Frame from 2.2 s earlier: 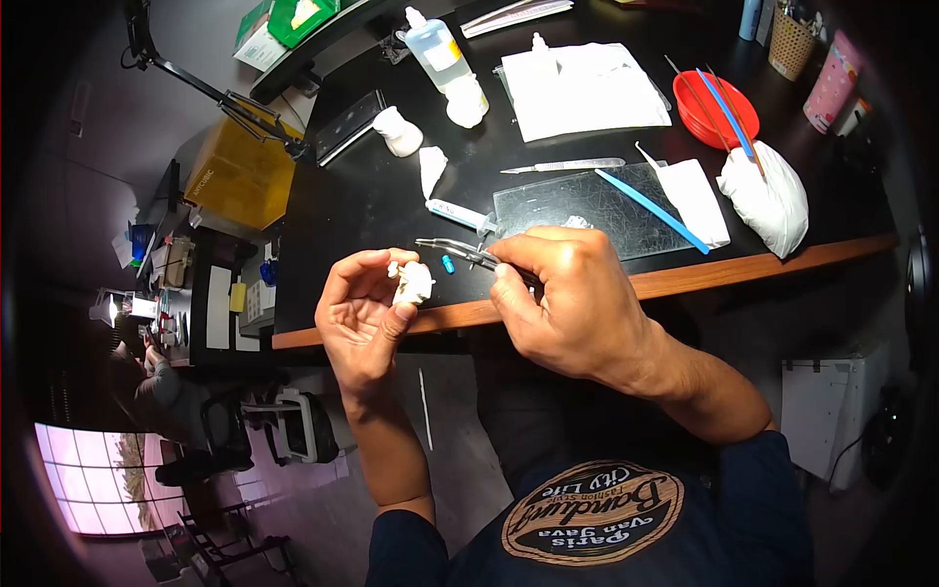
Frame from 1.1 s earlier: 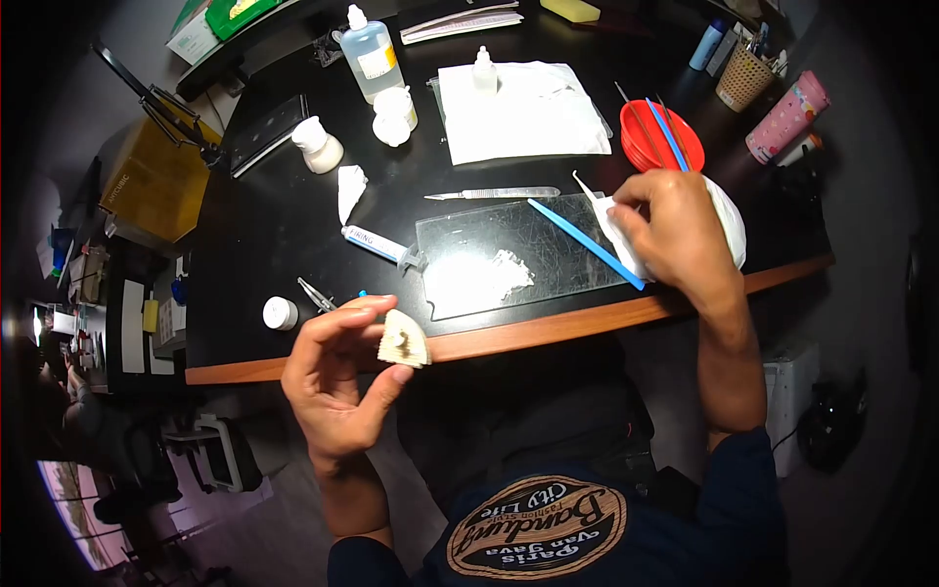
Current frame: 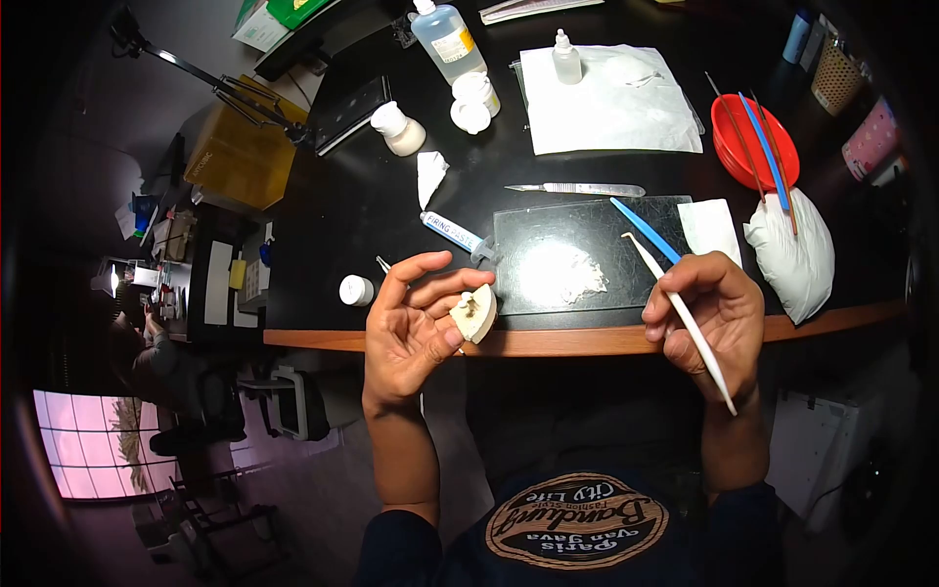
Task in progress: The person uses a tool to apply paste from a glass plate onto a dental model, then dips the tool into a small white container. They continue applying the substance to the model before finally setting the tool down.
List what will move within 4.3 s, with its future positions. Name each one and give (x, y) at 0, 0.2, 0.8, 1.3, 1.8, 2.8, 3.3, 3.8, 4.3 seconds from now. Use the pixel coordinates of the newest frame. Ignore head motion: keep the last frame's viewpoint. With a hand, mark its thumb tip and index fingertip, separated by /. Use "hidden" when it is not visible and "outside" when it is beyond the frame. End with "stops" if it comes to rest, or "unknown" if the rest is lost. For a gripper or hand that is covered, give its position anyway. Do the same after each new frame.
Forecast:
white dental applicator tool: (681, 313) (682, 305) (639, 343) (640, 344) (635, 335) (604, 352) (549, 351) stops
right hand: (665, 324)/(664, 282) (667, 306)/(657, 289) (630, 332)/(620, 315) (627, 328)/(617, 312) (625, 325)/(613, 306) (583, 340)/(579, 322) (527, 344)/(520, 329) unknown

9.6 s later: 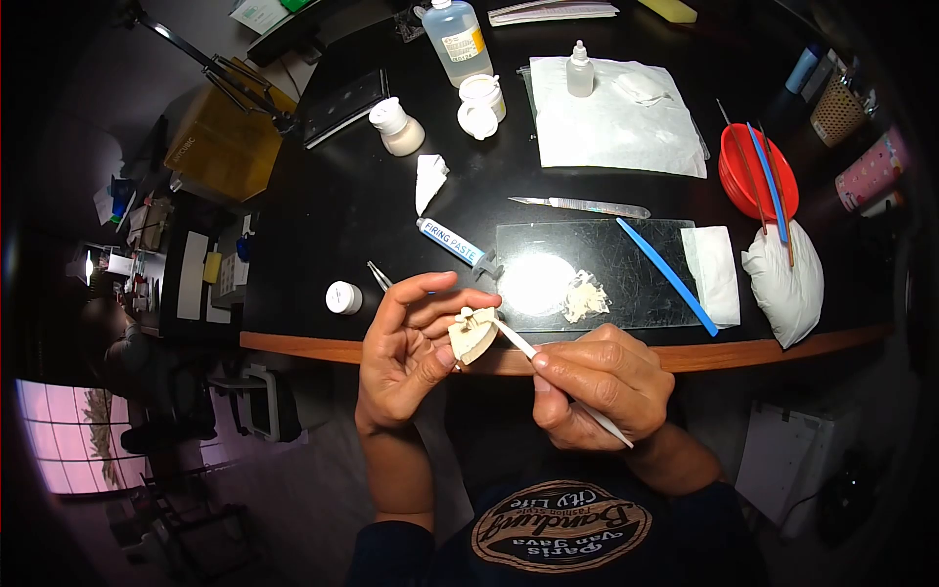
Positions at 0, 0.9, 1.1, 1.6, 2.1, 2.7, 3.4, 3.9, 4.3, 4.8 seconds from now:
wedge-shaped honeycomb tray with dental model: (472, 335) (475, 345) (475, 345) (475, 345) (478, 343) (477, 344) (479, 350) (478, 358) (480, 360) (474, 365)
white dental applicator tool: (562, 380) (558, 398) (556, 398) (554, 399) (557, 401) (560, 401) (572, 404) (578, 388) stops
left hand: (453, 349)/(443, 269) (461, 372)/(441, 290) unknown
right hand: (542, 371)/(539, 356) (535, 423)/(544, 395) (531, 424)/(540, 394) (531, 423)/(540, 393) (528, 422)/(538, 393) (530, 423)/(542, 396) (545, 414)/(556, 394) (566, 382)/(564, 377) (568, 379)/(566, 372) (564, 378)/(563, 367)

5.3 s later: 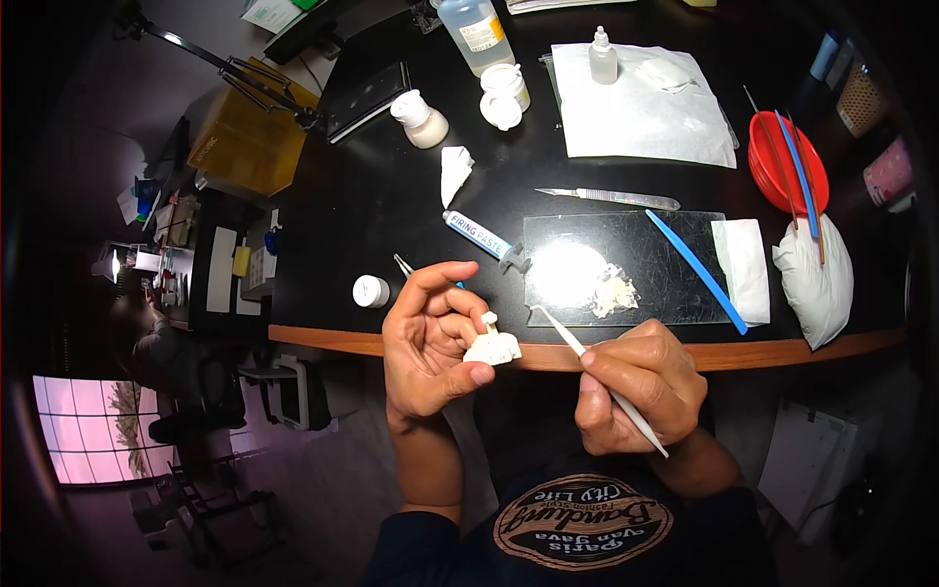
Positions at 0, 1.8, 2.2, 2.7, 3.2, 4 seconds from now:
wedge-shaped honeycomb tray with dental model: (491, 346) (515, 331) (512, 331) (491, 321) (466, 318) (467, 315)
white dental applicator tool: (602, 376) (602, 381) (608, 383) (689, 347) (685, 354) (667, 366)
left hand: (494, 371)/(464, 261) (542, 349)/(476, 305) (540, 342)/(475, 304) (499, 351)/(432, 273) (446, 335)/(418, 252) (452, 336)/(418, 253)
right hand: (589, 370)/(588, 356) (589, 371)/(586, 353) (598, 379)/(596, 362) (682, 348)/(684, 323) (675, 347)/(678, 325) (658, 353)/(655, 339)

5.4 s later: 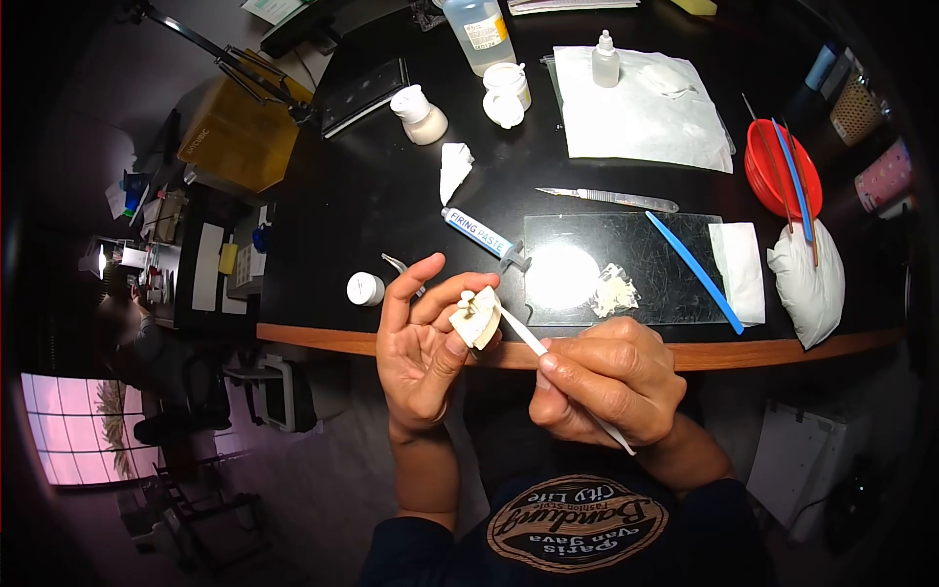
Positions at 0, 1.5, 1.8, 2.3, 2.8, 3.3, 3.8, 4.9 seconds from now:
wedge-shaped honeycomb tray with dental model: (475, 318) (477, 319) (477, 319) (475, 321) (473, 322) (473, 322) hidden (441, 348)
white dental applicator tool: (560, 368) (556, 368) (557, 368) (557, 368) (567, 377) (558, 383) (555, 380) (705, 333)
right hand: (528, 379)/(544, 356) (526, 375)/(541, 352) (531, 369)/(542, 349) (530, 367)/(541, 347) (540, 371)/(550, 357) (529, 391)/(539, 369) (535, 379)/(536, 365) (680, 316)/(684, 322)

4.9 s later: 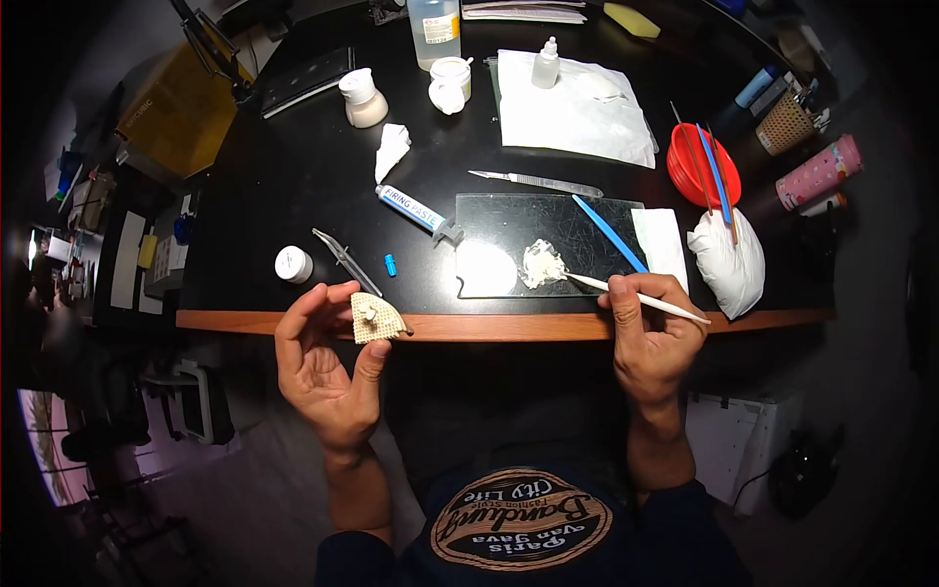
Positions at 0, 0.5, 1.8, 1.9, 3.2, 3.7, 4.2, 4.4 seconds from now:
wedge-shaped honeycomb tray with dental model: (376, 318) (413, 300) (422, 292) stops
white dental applicator tool: (637, 296) (630, 296) (606, 253) (614, 250) (665, 275) (658, 280) (651, 278) (648, 276)
small powder jar with white flip lid: (362, 98) (362, 98) (362, 98) (362, 98) (344, 87) (223, 314) (422, 416) (447, 407)
left hand: (389, 338)/(319, 283) (422, 319)/(367, 276) (424, 315)/(382, 267) (423, 317)/(380, 266) (347, 76)/(331, 64) (153, 303)/(183, 224) (373, 411)/(422, 344) (415, 395)/(451, 337)
right hand: (611, 281)/(615, 288) (603, 279)/(603, 284) (591, 239)/(587, 257) (601, 235)/(594, 250) (661, 261)/(651, 266) (659, 268)/(651, 272) (670, 264)/(653, 268) (665, 263)/(650, 269)

